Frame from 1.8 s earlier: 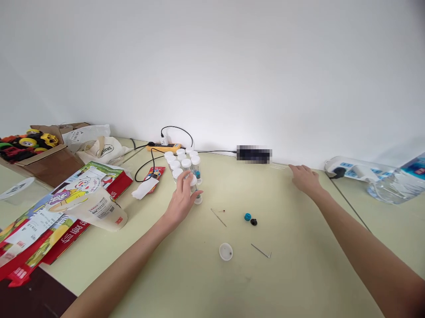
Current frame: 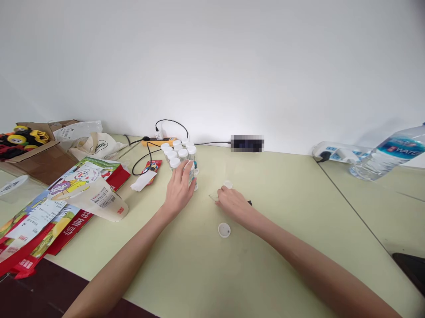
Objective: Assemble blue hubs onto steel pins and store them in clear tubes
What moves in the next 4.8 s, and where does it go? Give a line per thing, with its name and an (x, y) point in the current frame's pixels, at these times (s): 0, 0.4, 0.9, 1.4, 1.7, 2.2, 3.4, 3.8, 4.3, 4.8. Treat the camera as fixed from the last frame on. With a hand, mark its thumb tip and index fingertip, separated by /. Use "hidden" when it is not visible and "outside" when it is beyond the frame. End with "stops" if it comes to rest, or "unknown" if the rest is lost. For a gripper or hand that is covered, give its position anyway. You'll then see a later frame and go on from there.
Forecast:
blue hub: (242, 200) (242, 200) (243, 209) (226, 211) stops
thin bent steel pin with red tip: (212, 198) (228, 191) (255, 180) (230, 202) stops
steel hex key: (256, 227) (256, 227) (256, 227) hidden hidden hidden (228, 231) (227, 229) (227, 237) (225, 233)
left hand: (194, 178)/(194, 162) (219, 215)/(229, 212) (244, 213)/(247, 210) (227, 214)/(231, 212) (228, 217)/(230, 215) (229, 216)/(230, 213) (220, 233)/(225, 226) (221, 235)/(227, 226) (223, 238)/(229, 228) (223, 239)/(229, 228)
right hand: (222, 201)/(224, 206) (238, 198)/(237, 203) (251, 187)/(253, 191) (234, 204)/(235, 208) (233, 206)/(232, 211) (237, 206)/(238, 210) (240, 230)/(228, 228) (239, 231)/(225, 227) (239, 235)/(230, 236) (239, 231)/(230, 234)

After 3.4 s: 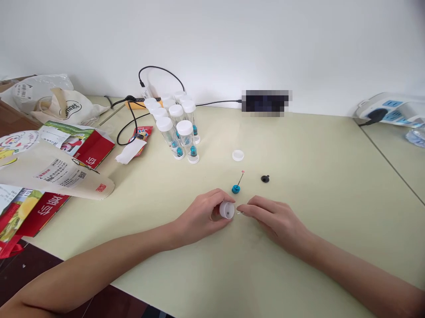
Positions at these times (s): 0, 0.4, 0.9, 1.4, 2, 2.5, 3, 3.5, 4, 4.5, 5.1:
white tube cap: (227, 210) (227, 212) (229, 215) (229, 216) (228, 215) (230, 213) (234, 218) stops
steel hex key: (238, 212) (237, 212) (237, 221) (235, 215) (235, 215) (236, 213) (252, 197) (255, 193) (250, 191) (249, 193) (247, 197)
left hand: (229, 217)/(236, 210) (230, 220)/(239, 208) (233, 224)/(241, 211) (233, 225)/(241, 212) (233, 225)/(241, 211) (235, 227)/(242, 207) (237, 220)/(239, 198) (243, 192)/(246, 190) (244, 190)/(247, 186) (245, 196)/(245, 190) (244, 198)/(247, 195)
right hand: (256, 213)/(239, 210) (255, 216)/(237, 211) (255, 221)/(243, 221) (255, 215)/(243, 219) (256, 214)/(242, 217) (253, 213)/(244, 215) (260, 201)/(257, 204) (262, 200)/(263, 203) (258, 197)/(260, 200) (257, 197)/(256, 203) (264, 202)/(255, 209)

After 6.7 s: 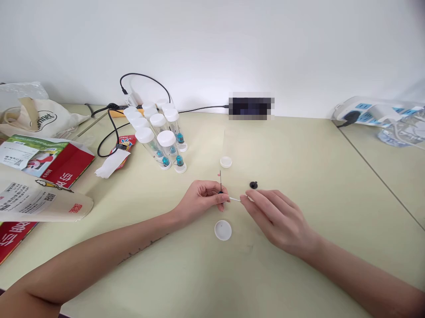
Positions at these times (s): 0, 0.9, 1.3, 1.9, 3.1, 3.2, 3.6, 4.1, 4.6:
right hand: (254, 205)/(243, 204) (243, 209)/(239, 201) (247, 200)/(247, 214) (248, 205)/(236, 206) (251, 205)/(240, 205) (248, 203)/(240, 207) (245, 204)/(236, 199) (251, 205)/(240, 204) (245, 204)/(236, 199)

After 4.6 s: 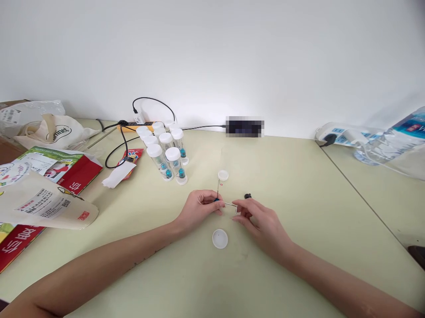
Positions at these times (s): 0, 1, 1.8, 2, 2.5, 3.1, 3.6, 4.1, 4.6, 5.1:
blue hub: (216, 200) (219, 203) (225, 207) (225, 208) (220, 198) (228, 208) (234, 215) (232, 214) (225, 204) (217, 196)
thin bent steel pin with red tip: (218, 187) (223, 190) (232, 190) (233, 190) (223, 182) (238, 207) (234, 200) (231, 194) (228, 188) (216, 190)
steel hex key: (231, 205) (230, 209) (234, 210) (234, 211) (232, 206) (246, 199) (245, 206) (241, 205) (236, 206) (225, 226)
left hand: (226, 204)/(226, 207) (229, 206)/(228, 210) (230, 215)/(232, 206) (230, 216)/(231, 208) (225, 202)/(227, 199) (230, 208)/(236, 209) (234, 214)/(239, 220) (235, 217)/(237, 216) (226, 197)/(233, 201) (221, 200)/(220, 200)
right hand: (240, 213)/(232, 208) (242, 213)/(233, 214) (239, 209)/(235, 217) (239, 210)/(235, 219) (240, 209)/(238, 216) (244, 204)/(238, 200) (244, 206)/(244, 215) (241, 209)/(237, 208) (240, 208)/(241, 218) (234, 230)/(234, 236)

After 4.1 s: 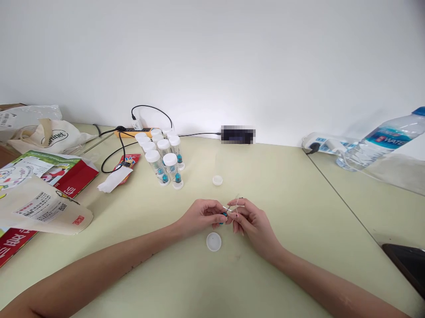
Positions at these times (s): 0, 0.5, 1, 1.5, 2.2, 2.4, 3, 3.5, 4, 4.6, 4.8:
blue hub: (224, 216) (219, 206) (211, 199) (216, 203) (216, 202) (216, 204) (213, 203) (213, 202) (214, 200) (213, 200) (215, 205)
thin bent steel pin with red tip: (224, 197) (221, 191) (210, 194) (216, 196) (216, 195) (215, 196) (211, 196) (212, 195) (213, 190) (213, 191) (214, 196)
steel hex key: (233, 208) (228, 209) (217, 229) (218, 224) (216, 226) (215, 230) (215, 230) (230, 215) (252, 185) (243, 190) (241, 191)
left hand: (227, 219)/(229, 218) (219, 200)/(226, 203) (215, 203)/(214, 203) (217, 205)/(223, 203) (218, 206)/(223, 196) (218, 207)/(223, 201) (218, 207)/(214, 207) (216, 207)/(219, 199) (216, 204)/(217, 201) (216, 205)/(218, 200) (217, 210)/(219, 203)
right hand: (233, 211)/(230, 211) (232, 210)/(233, 219) (226, 231)/(226, 237) (226, 228)/(226, 235) (226, 230)/(225, 237) (226, 230)/(224, 239) (227, 230)/(224, 240) (239, 219)/(236, 228) (259, 189)/(252, 196) (250, 192)/(246, 201) (250, 193)/(244, 200)

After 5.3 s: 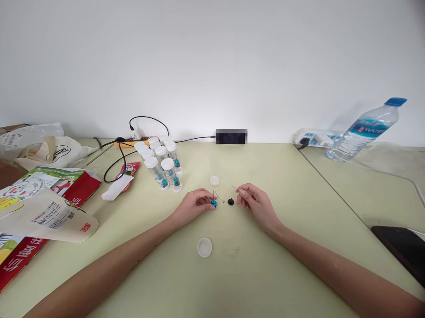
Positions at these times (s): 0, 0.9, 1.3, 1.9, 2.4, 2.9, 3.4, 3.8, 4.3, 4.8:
blue hub: (214, 203) (216, 209) (217, 211) (215, 208) (214, 207) (209, 200) (207, 192) stops
thin bent steel pin with red tip: (215, 193) (216, 194) (218, 198) (215, 195) (204, 203) (195, 194) (196, 188) (194, 190) stops
steel hex key: (236, 188) (224, 208) (224, 209) (224, 209) (217, 152) (213, 176) stops
black hub with shaft: (230, 201) (230, 201) (230, 201) (230, 201) (230, 201) (230, 201) (231, 199) (224, 198) (216, 197) (219, 196)
left hand: (216, 207)/(218, 200) (219, 210)/(217, 208) (219, 211)/(217, 210) (219, 211)/(216, 209) (218, 211)/(217, 205) (211, 201)/(211, 197) (206, 193)/(207, 190) (207, 195)/(208, 191) stops
right hand: (242, 189)/(239, 195) (231, 211)/(228, 217) (233, 212)/(230, 219) (236, 211)/(232, 216) (226, 149)/(219, 155) (227, 179)/(225, 180) (233, 199)/(231, 202) (227, 196)/(224, 200) (218, 200)/(212, 192) (219, 199)/(214, 192)

